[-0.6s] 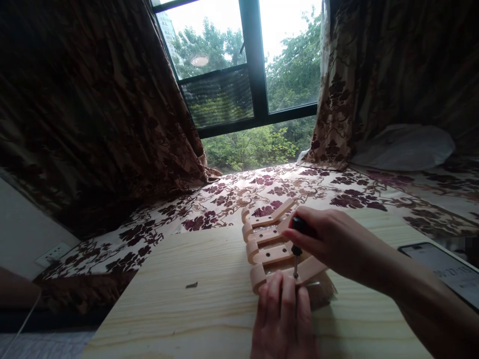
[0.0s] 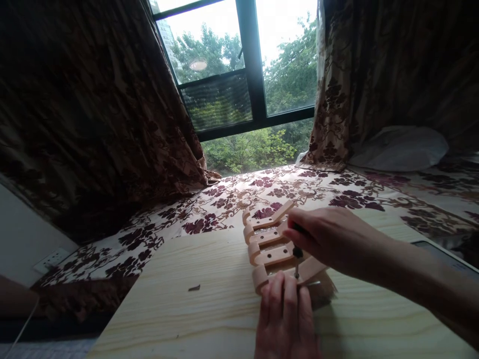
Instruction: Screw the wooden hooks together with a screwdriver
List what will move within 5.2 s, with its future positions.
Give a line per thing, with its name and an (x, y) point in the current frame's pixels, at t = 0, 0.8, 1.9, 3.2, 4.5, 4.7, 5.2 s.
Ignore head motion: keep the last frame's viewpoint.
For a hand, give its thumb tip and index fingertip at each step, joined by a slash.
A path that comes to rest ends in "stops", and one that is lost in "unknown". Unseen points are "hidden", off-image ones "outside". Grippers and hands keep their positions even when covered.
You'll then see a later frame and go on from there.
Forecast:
right hand: (291, 231)/(300, 240) (296, 244)/(303, 255) (295, 243)/(305, 251) (290, 239)/(309, 247) (298, 243)/(307, 249) (294, 242)/(306, 249) (292, 239)/(305, 248)

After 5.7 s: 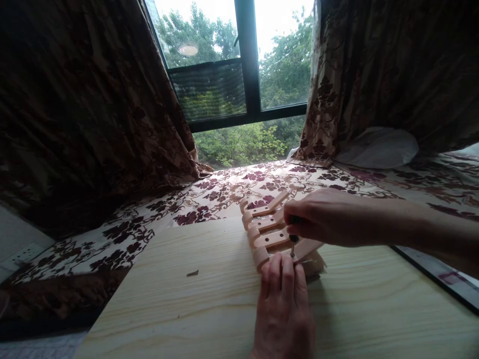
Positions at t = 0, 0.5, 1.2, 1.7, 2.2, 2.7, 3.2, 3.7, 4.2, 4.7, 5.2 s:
left hand: (302, 295)/(301, 267) (303, 296)/(302, 267) (303, 297)/(301, 267) (302, 295)/(300, 268) (299, 287)/(300, 268) (295, 285)/(299, 270) (300, 292)/(299, 270) (296, 289)/(299, 270) (300, 291)/(302, 269) (303, 299)/(302, 269) (301, 297)/(300, 268)
right hand: (294, 226)/(301, 230) (292, 225)/(302, 229) (289, 224)/(300, 229) (285, 221)/(293, 226) (281, 223)/(291, 227) (284, 219)/(294, 229) (284, 219)/(293, 227) (285, 217)/(290, 225) (287, 224)/(291, 229) (287, 225)/(288, 231) (286, 224)/(287, 226)

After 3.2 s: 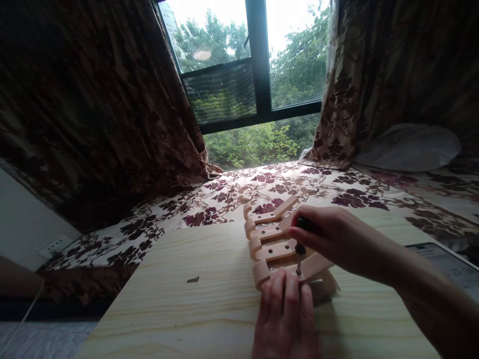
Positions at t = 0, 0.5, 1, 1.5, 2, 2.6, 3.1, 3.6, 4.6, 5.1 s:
black-handled screwdriver: (301, 242) (299, 242) (301, 246) (300, 248) (300, 248) (301, 245) (302, 248) (302, 247) (301, 252) (307, 237)
right hand: (289, 232)/(300, 241) (290, 230)/(297, 239) (292, 238)/(297, 244) (291, 240)/(293, 245) (291, 239)/(293, 240) (292, 234)/(296, 238) (301, 237)/(300, 244) (299, 237)/(304, 244) (300, 249)/(299, 247) (293, 222)/(304, 231)

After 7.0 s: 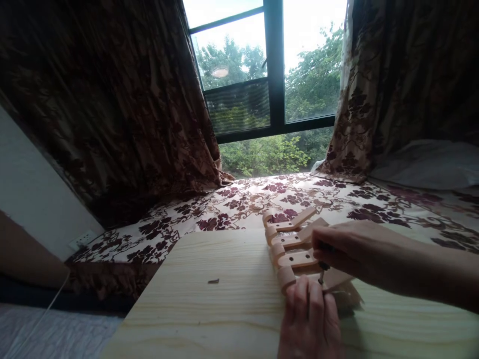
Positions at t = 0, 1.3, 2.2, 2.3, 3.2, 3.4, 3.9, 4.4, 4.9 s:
right hand: (316, 245)/(331, 257) (313, 243)/(320, 250) (314, 244)/(321, 247) (318, 244)/(324, 247) (322, 251)/(331, 256) (325, 254)/(327, 256) (324, 254)/(325, 257) (328, 252)/(329, 254) (321, 246)/(326, 249)

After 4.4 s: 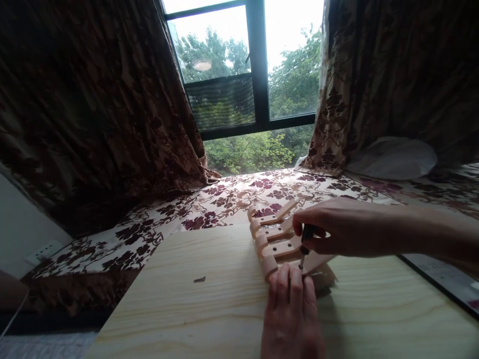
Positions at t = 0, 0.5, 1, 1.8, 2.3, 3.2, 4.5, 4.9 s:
left hand: (309, 301)/(309, 279) (310, 301)/(310, 279) (311, 305)/(311, 279) (313, 310)/(312, 281) (312, 308)/(311, 279) (312, 311)/(311, 280) (310, 300)/(309, 280) (311, 301)/(310, 280)
right hand: (306, 241)/(307, 242) (300, 236)/(305, 238) (297, 234)/(303, 237) (296, 234)/(303, 240) (300, 237)/(303, 242) (299, 230)/(306, 233) (301, 238)/(304, 245) (295, 230)/(305, 238)

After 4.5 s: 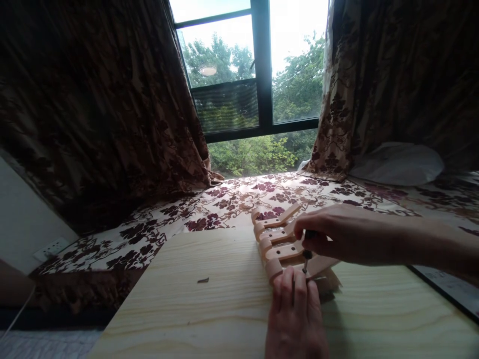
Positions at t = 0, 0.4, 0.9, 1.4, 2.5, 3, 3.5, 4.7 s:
black-handled screwdriver: (308, 248) (306, 247) (307, 245) (306, 248) (308, 245) (326, 232) (334, 234) hidden
left hand: (314, 303)/(313, 283) (314, 304)/(313, 284) (315, 303)/(313, 284) (316, 305)/(314, 284) (317, 312)/(316, 284) (261, 342)/(263, 307) (237, 299)/(242, 293) (310, 316)/(312, 287)
right hand: (305, 241)/(308, 248) (299, 233)/(309, 241) (301, 233)/(313, 240) (301, 239)/(309, 244) (300, 233)/(311, 244) (316, 216)/(326, 229) (327, 222)/(330, 232) unknown

